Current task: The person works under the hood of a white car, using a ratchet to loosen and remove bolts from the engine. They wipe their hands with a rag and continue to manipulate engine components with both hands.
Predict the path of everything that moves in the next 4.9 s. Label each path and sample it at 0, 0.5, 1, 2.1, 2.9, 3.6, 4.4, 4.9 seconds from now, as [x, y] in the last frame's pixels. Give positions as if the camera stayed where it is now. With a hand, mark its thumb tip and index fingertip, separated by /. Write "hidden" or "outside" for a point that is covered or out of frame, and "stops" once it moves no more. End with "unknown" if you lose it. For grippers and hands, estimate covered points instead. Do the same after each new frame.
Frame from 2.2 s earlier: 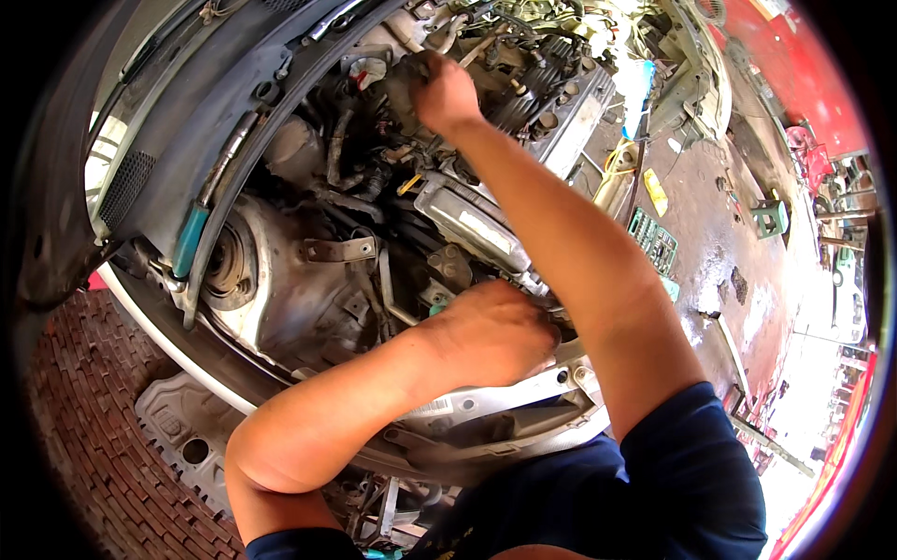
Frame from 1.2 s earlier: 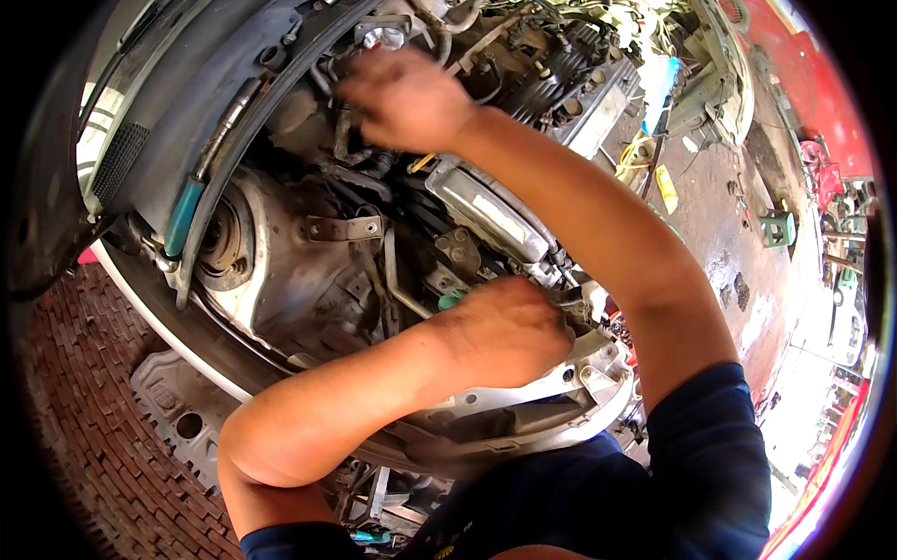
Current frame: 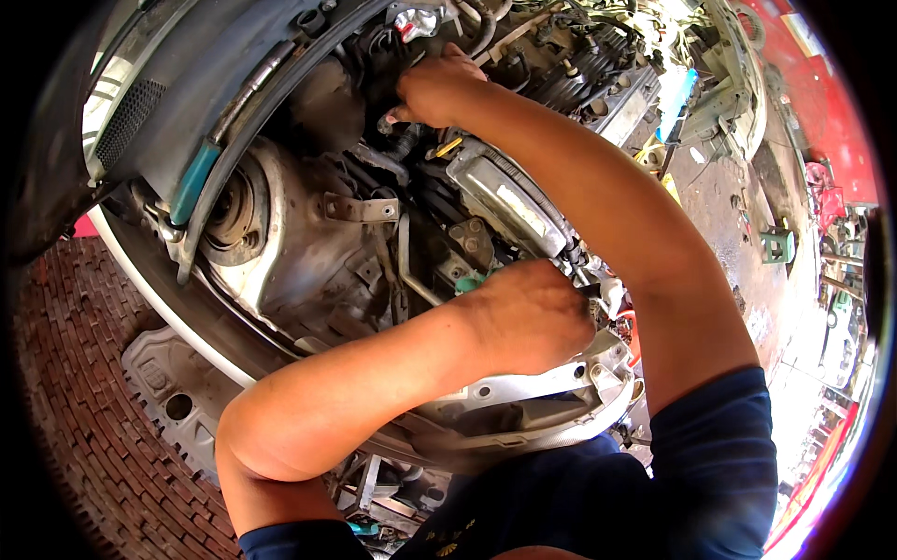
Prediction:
green rag: [468, 284] [477, 289] [470, 287] [467, 282] [479, 297] [500, 290] [479, 285] [467, 283]
curved rubber hose: [388, 122] [374, 123] [369, 84] [368, 118] [338, 77] [343, 72] [349, 67] [364, 51]
left hand: [571, 335]/[551, 329] [563, 338]/[555, 334] [565, 334]/[548, 332] [578, 332]/[562, 321] [564, 348]/[552, 346] [588, 348]/[602, 335] [568, 335]/[559, 334] [569, 330]/[558, 328]
right hand: [394, 122]/[421, 103] [378, 123]/[381, 81] [389, 65]/[394, 46] [373, 114]/[407, 122] [356, 72]/[357, 65] [367, 72]/[349, 58] [373, 62]/[370, 56] [402, 33]/[397, 29]

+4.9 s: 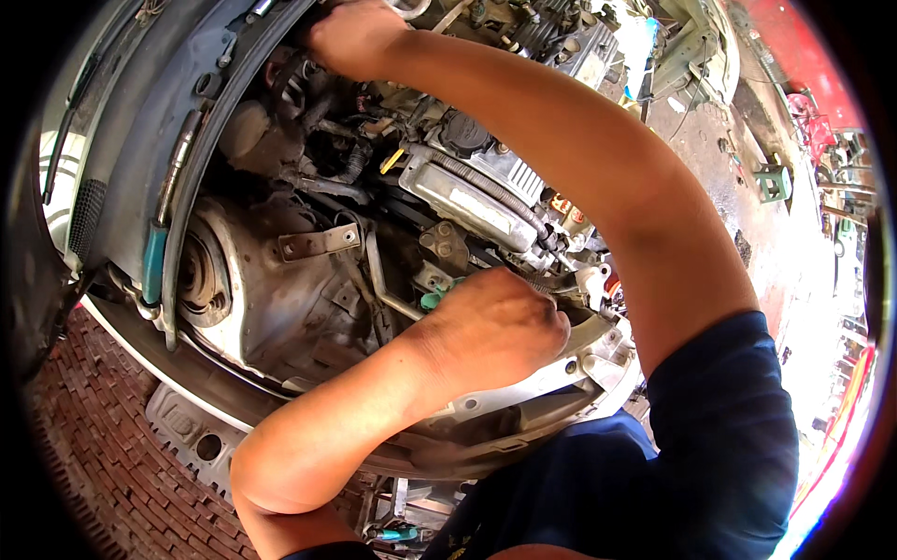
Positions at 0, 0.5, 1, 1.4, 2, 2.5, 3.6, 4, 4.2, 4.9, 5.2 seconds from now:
green rag: [432, 300] [434, 303] [449, 300] [458, 296] [465, 294] [470, 293] [423, 287] [425, 286] [426, 286] [428, 286] [435, 285]
dark wrapped wiring harness: hidden hidden hidden hidden hidden hidden [365, 88] [365, 88] [375, 64] [334, 74] [346, 70]
curved rubber hose: [287, 84] [282, 103] hidden hidden hidden hidden [274, 97] stops
left hand: [546, 330]/[535, 329] [545, 333]/[529, 333] [547, 339]/[529, 351] [553, 336]/[535, 346] [556, 335]/[541, 340] [562, 336]/[550, 337] [538, 336]/[528, 313] [536, 328]/[514, 304] [541, 329]/[521, 308] [540, 328]/[520, 315] [549, 326]/[532, 314]
right hand: [324, 52]/[321, 48] [296, 91]/[272, 77] [269, 119]/[265, 110] [286, 57]/[290, 49] [292, 66]/[298, 47] [261, 91]/[255, 83] [581, 313]/[582, 282] [446, 102]/[476, 80] [382, 56]/[409, 52] [351, 90]/[334, 54] [386, 42]/[386, 23]

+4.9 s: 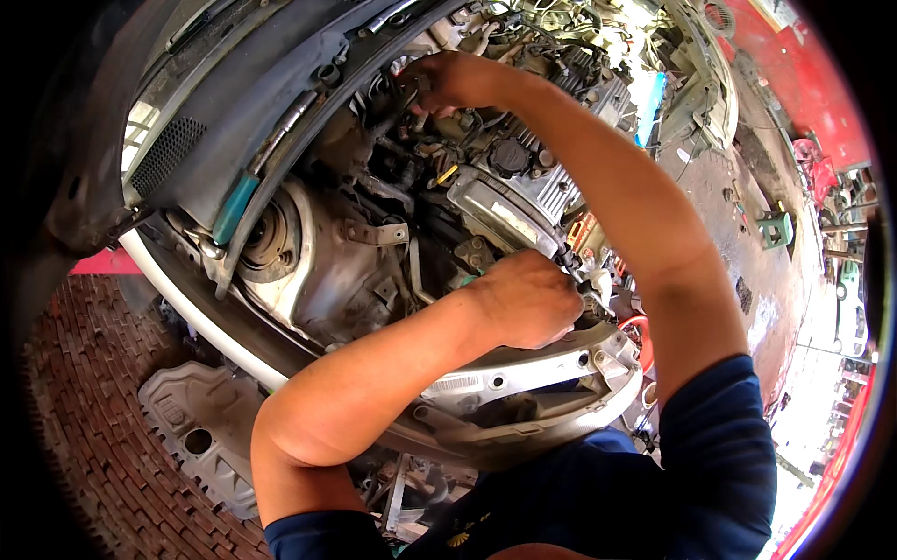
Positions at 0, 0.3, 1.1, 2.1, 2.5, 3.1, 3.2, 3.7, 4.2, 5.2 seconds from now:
right hand: [424, 109]/[409, 78] [454, 76]/[453, 61] [367, 59]/[369, 45] [395, 109]/[393, 83] [394, 179]/[388, 159] [387, 176]/[390, 162] [383, 180]/[378, 160] [384, 179]/[386, 165] [402, 178]/[398, 162] [412, 167]/[388, 155]

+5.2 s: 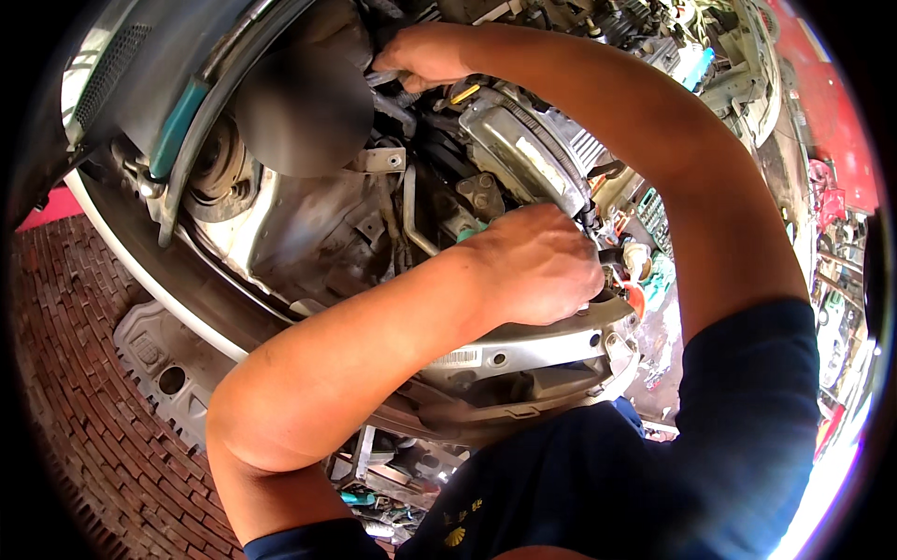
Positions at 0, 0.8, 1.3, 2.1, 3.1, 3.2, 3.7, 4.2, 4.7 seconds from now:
green rag: [471, 234] [495, 246] [490, 255] [491, 247] [480, 247] [485, 243] [480, 236] [469, 243] [467, 242]
dark wrapped wiring harness: hidden hidden [450, 22] [469, 18] [440, 39] [447, 30] [489, 23] [452, 15] [486, 5]
left hand: [572, 295]/[558, 283] [592, 303]/[580, 309] [583, 312]/[570, 314] [582, 311]/[571, 306] [574, 307]/[559, 297] [576, 306]/[561, 297] [578, 302]/[567, 285] [565, 310]/[551, 290] [563, 305]/[546, 288]
right hand: [415, 85]/[388, 69] [372, 89]/[398, 84] [437, 39]/[465, 48] outside outside outside outside [449, 2]/outside [463, 11]/[491, 13]

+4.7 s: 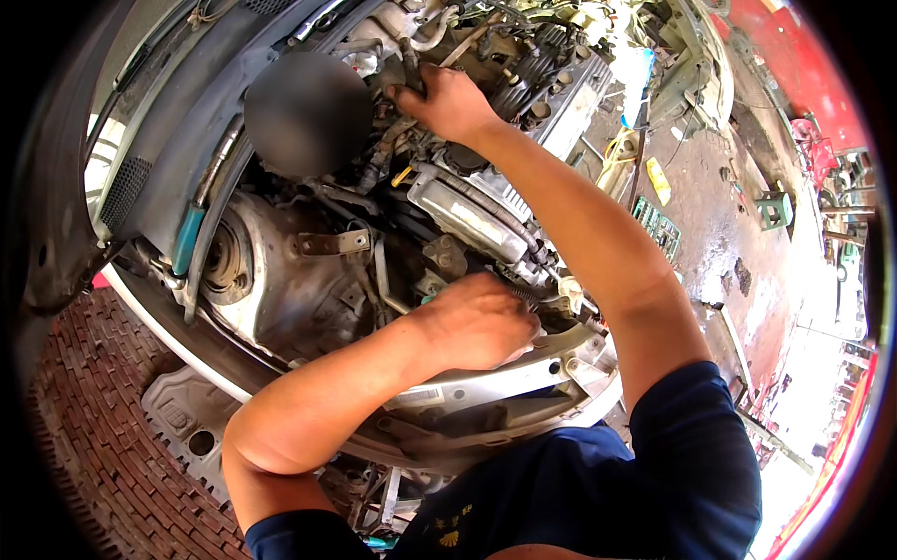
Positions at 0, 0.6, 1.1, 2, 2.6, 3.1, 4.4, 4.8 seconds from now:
green rag: [428, 300] [431, 296] [437, 294] [450, 288] hidden hidden hidden hidden
left hand: [520, 341]/[504, 328] [525, 338]/[513, 325] [534, 336]/[519, 325] [530, 333]/[518, 328] [524, 344]/[512, 324] [520, 341]/[503, 317] [532, 326]/[521, 308] [548, 334]/[537, 316]
right hand: [391, 100]/[421, 90] [395, 101]/[427, 98] [383, 113]/[413, 95] [404, 98]/[426, 78] [397, 89]/[429, 84] [408, 87]/[431, 81] [595, 344]/[593, 319] [600, 345]/[599, 319]

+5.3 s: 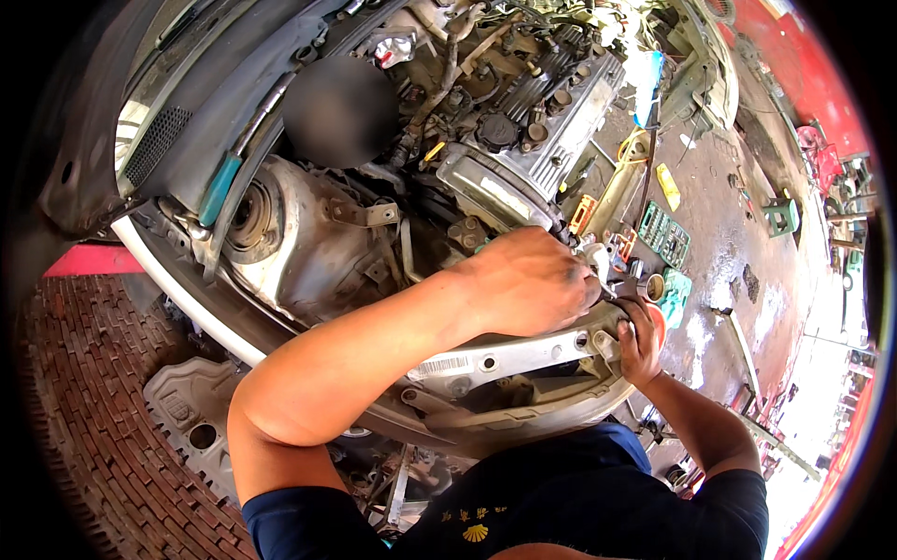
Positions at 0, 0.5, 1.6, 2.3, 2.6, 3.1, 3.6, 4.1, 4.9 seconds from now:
green rag: hidden hidden hidden [547, 320] [547, 329] [544, 318] [624, 319] [478, 485] [508, 477]
left hand: [574, 306]/[562, 287] [569, 304]/[559, 285] [563, 304]/[554, 281] [556, 318]/[551, 295] [558, 328]/[557, 303] [554, 320]/[554, 295] [638, 342]/[646, 302] [420, 464]/[453, 429] outside/[582, 498]
right hand: [621, 325]/[619, 300] [620, 324]/[618, 302] [617, 325]/[617, 304] [612, 328]/[614, 305] [612, 329]/[614, 305] [612, 329]/[614, 305] [616, 381]/[626, 334] [530, 460]/[526, 443] [584, 439]/[526, 417]

